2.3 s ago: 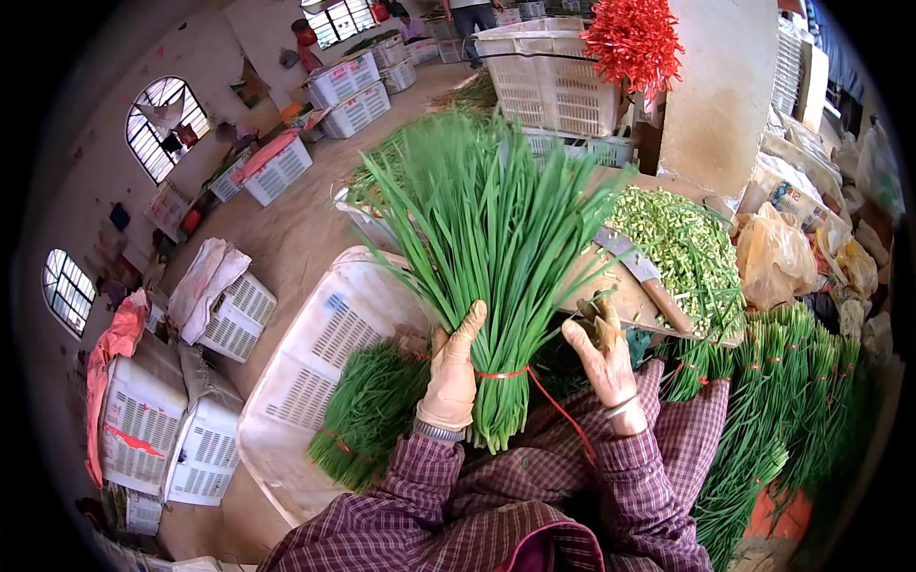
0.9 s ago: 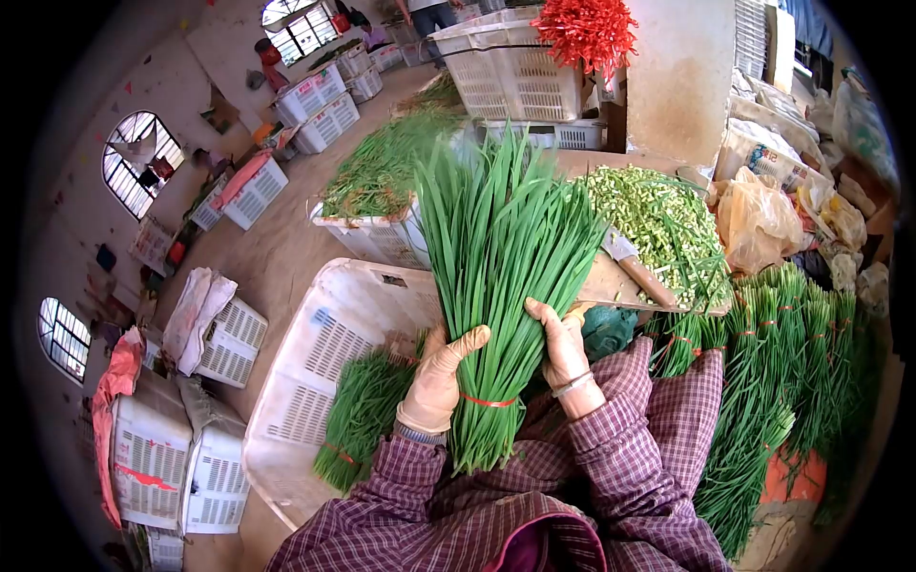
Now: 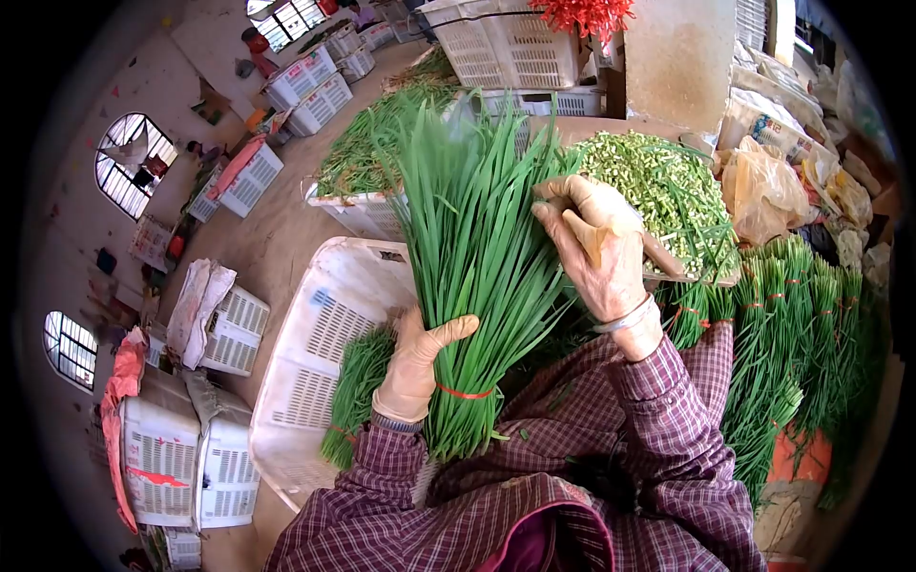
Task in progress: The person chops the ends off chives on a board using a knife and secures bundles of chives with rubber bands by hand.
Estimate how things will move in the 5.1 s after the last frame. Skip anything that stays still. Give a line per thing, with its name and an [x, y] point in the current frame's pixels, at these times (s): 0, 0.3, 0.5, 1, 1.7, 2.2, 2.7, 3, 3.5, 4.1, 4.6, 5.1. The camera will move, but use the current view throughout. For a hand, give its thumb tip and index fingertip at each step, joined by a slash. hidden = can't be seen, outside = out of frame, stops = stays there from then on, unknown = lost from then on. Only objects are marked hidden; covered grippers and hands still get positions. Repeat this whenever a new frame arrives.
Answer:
chive bundle with red band: [475, 286] [488, 290] [489, 288] [486, 317] [499, 343] [518, 337] [520, 338] [519, 338] [517, 336] [468, 346] stops
left hand: [473, 320]/[469, 287] [486, 328]/[480, 292] [485, 330]/[481, 296] [479, 357]/[475, 317] [506, 387]/[492, 346] [513, 391]/[492, 339] [518, 390]/[506, 350] [515, 395]/[497, 344] [510, 387]/[497, 346] [439, 364]/[447, 350] [453, 365]/[454, 351] [456, 364]/[458, 351]
right hand: [543, 210]/[549, 196] [542, 208]/[543, 184] [553, 213]/[554, 193] [552, 257]/[562, 256] [530, 288]/[542, 282] [567, 211]/[571, 204] [546, 231]/[541, 215] [536, 249]/[544, 244] [562, 202]/[566, 201] [546, 346]/[553, 338] [533, 313]/[534, 302] [513, 318]/[514, 308]

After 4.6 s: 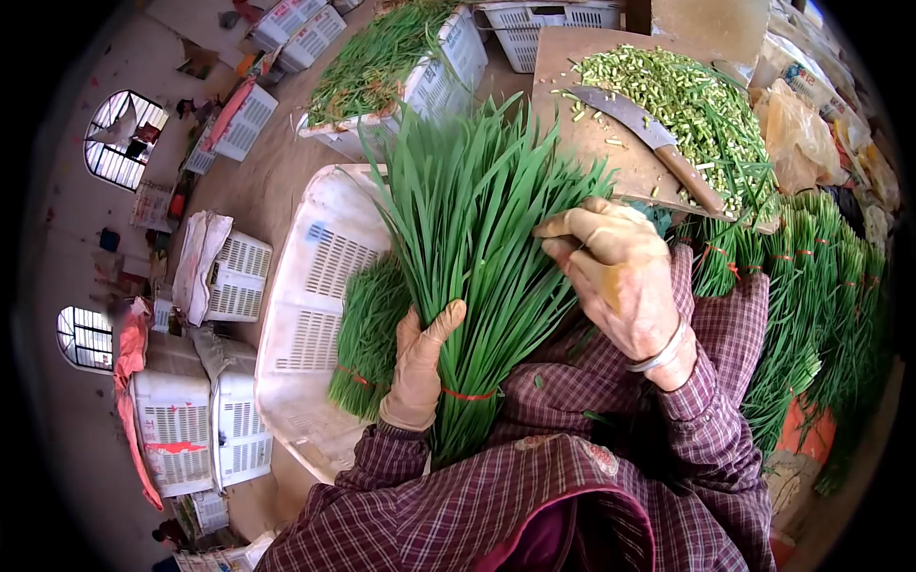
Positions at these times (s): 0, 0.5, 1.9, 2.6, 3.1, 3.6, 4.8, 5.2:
chive bundle with red band: [475, 286] [475, 291] [480, 285] [462, 300] [451, 249] [466, 245] [431, 304] [450, 308]
left hand: [455, 309]/[457, 290] [458, 308]/[461, 290] [463, 308]/[465, 288] [428, 311]/[441, 296] [411, 258]/[416, 225] [395, 159]/[469, 153] [458, 288]/[467, 222] [449, 293]/[463, 241]
right hand: [554, 248]/[554, 234] [527, 252]/[528, 240] [521, 267]/[530, 261] [529, 302]/[548, 288] [587, 241]/[599, 175] [484, 234]/[446, 200] [463, 176]/[484, 150] [670, 5]/outside

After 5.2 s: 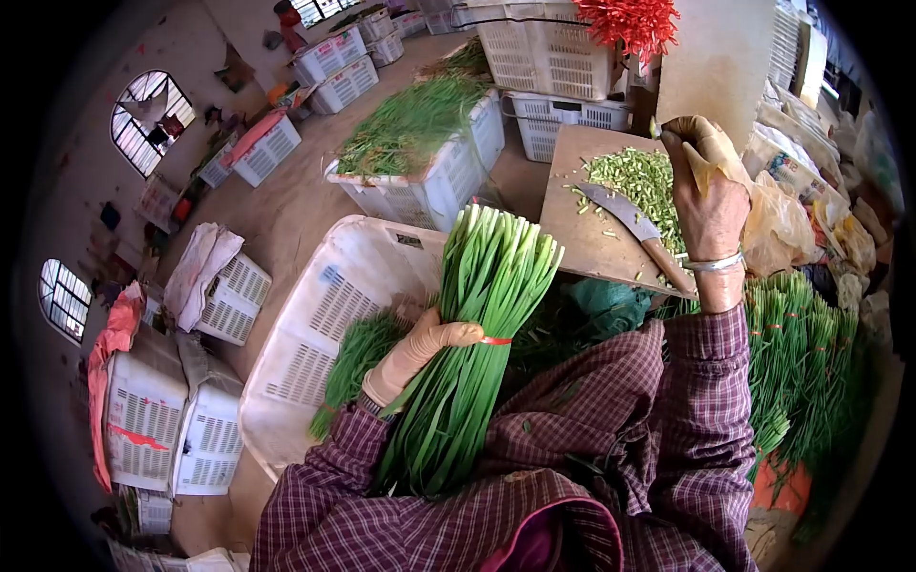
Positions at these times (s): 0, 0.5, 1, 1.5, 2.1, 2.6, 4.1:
chive bundle with red band: [472, 347] [484, 368] [500, 382] [498, 369] [489, 365] [480, 356] [517, 356]
left hand: [476, 333]/[487, 297] [499, 339]/[507, 306] [493, 346]/[511, 327] [483, 343]/[512, 328] [492, 340]/[518, 322] [472, 327]/[512, 318] [527, 362]/[525, 317]
right hand: [665, 138]/[672, 132] [523, 296]/[516, 284] [518, 240]/[532, 228] [595, 256]/[594, 246] [536, 308]/[540, 298] [668, 214]/[686, 184] [580, 266]/[593, 251]

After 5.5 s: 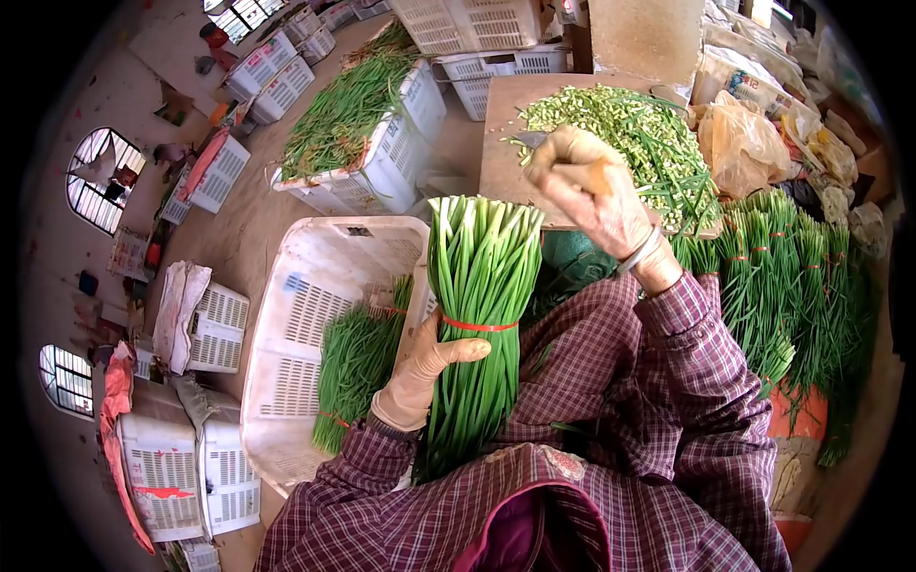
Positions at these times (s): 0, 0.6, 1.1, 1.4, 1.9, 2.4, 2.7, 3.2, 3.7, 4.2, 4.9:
chive bundle with red band: [475, 336] [467, 337] [462, 327] [322, 284] [269, 334] [367, 324] [378, 320] [353, 332] hidden hidden hidden
chive bundle with red band: hidden hidden hidden hidden hidden hidden hidden hidden hidden [737, 319] [446, 89]
left hand: [482, 344]/[476, 291] [461, 343]/[466, 294] [464, 335]/[470, 290] [265, 243]/[306, 220] [280, 341]/[258, 308] [374, 316]/[358, 300] [389, 323]/[380, 312] [372, 369]/[352, 354] [346, 388]/[342, 364] [431, 258]/[413, 224] [481, 59]/[473, 9]
right hand: [536, 192]/[537, 184] [497, 234]/[504, 213] [467, 208]/[490, 167] [420, 375]/[407, 323] [485, 339]/[485, 335] [499, 307]/[510, 306] [531, 281]/[528, 258] [737, 312]/[742, 307] [644, 267]/[683, 255] [734, 308]/[769, 305] [574, 149]/[593, 118]

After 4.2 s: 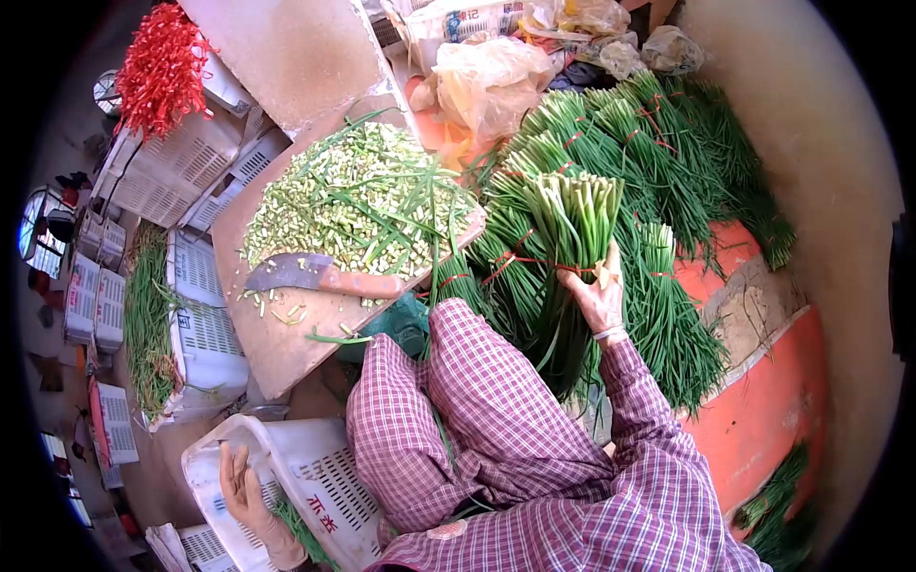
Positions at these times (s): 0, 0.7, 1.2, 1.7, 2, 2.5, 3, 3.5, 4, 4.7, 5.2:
chive bundle with red band: [572, 279] [148, 372] [235, 390] [229, 397] [230, 398] [226, 401] [228, 399] [226, 401] [225, 400] [222, 425] [209, 469]
knife with wooden handle: [323, 276] [323, 276] [319, 284] [313, 295] [313, 302] [320, 303] [317, 299] [286, 291] [298, 268] [314, 271] [314, 271]
left hand: [249, 473]/[223, 448] [101, 397]/[78, 320] [277, 364]/[228, 290] [310, 333]/[250, 271] [308, 331]/[259, 288] [310, 339]/[255, 287] [308, 332]/[268, 297] [304, 332]/[267, 303] [302, 335]/[234, 269] [257, 418]/[276, 386] [195, 508]/[197, 462]
right hand: [558, 275]/[601, 233] [242, 324]/[237, 273] [330, 260]/[341, 243] [345, 324]/[357, 310] [352, 330]/[367, 317] [360, 328]/[371, 310] [351, 324]/[365, 319] [315, 319]/[335, 317] [319, 267]/[323, 260] [265, 383]/[220, 357] [293, 483]/[232, 468]

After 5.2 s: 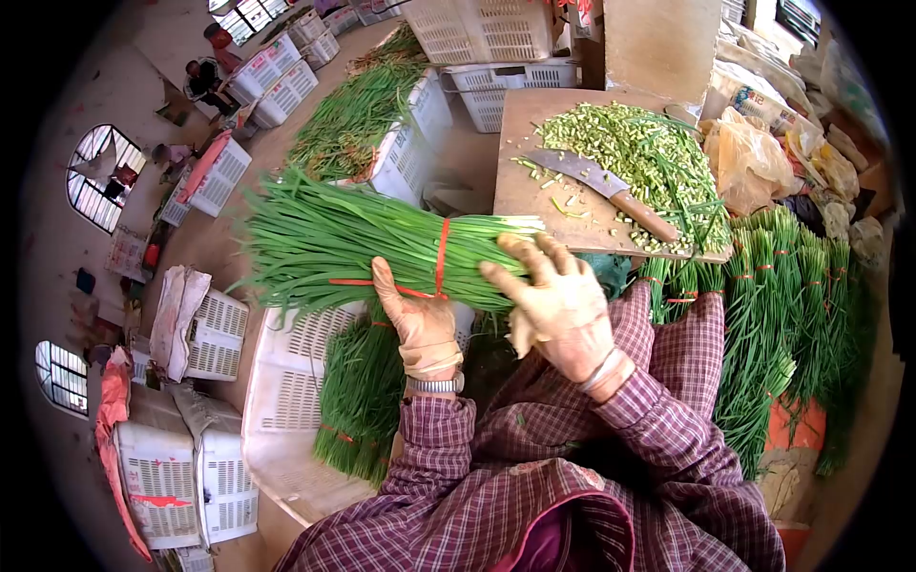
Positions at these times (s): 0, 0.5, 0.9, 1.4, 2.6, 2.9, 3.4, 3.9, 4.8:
chive bundle with red band: [394, 250] [361, 262] [387, 265] [359, 269] [833, 509] [762, 516] [750, 471] [750, 471] hidden
chive bundle with red band: [759, 408] [759, 408] [759, 408] [759, 408] [759, 408] [759, 408] [759, 408] [763, 412] [767, 95]
left hand: [373, 265]/[400, 234] [334, 285]/[363, 241] [329, 292]/[349, 246] [337, 295]/[355, 258] [623, 266]/[637, 254] [633, 262]/[638, 252] [646, 272]/[642, 251] [643, 265]/[644, 245] [878, 189]/[846, 116]
right hand: [514, 317]/[487, 260] [528, 320]/[514, 270] [546, 317]/[537, 259] [549, 297]/[549, 284] [790, 516]/[785, 506] [723, 514]/[715, 514] [737, 460]/[747, 460] [746, 402]/[765, 409] [765, 206]/[839, 155]

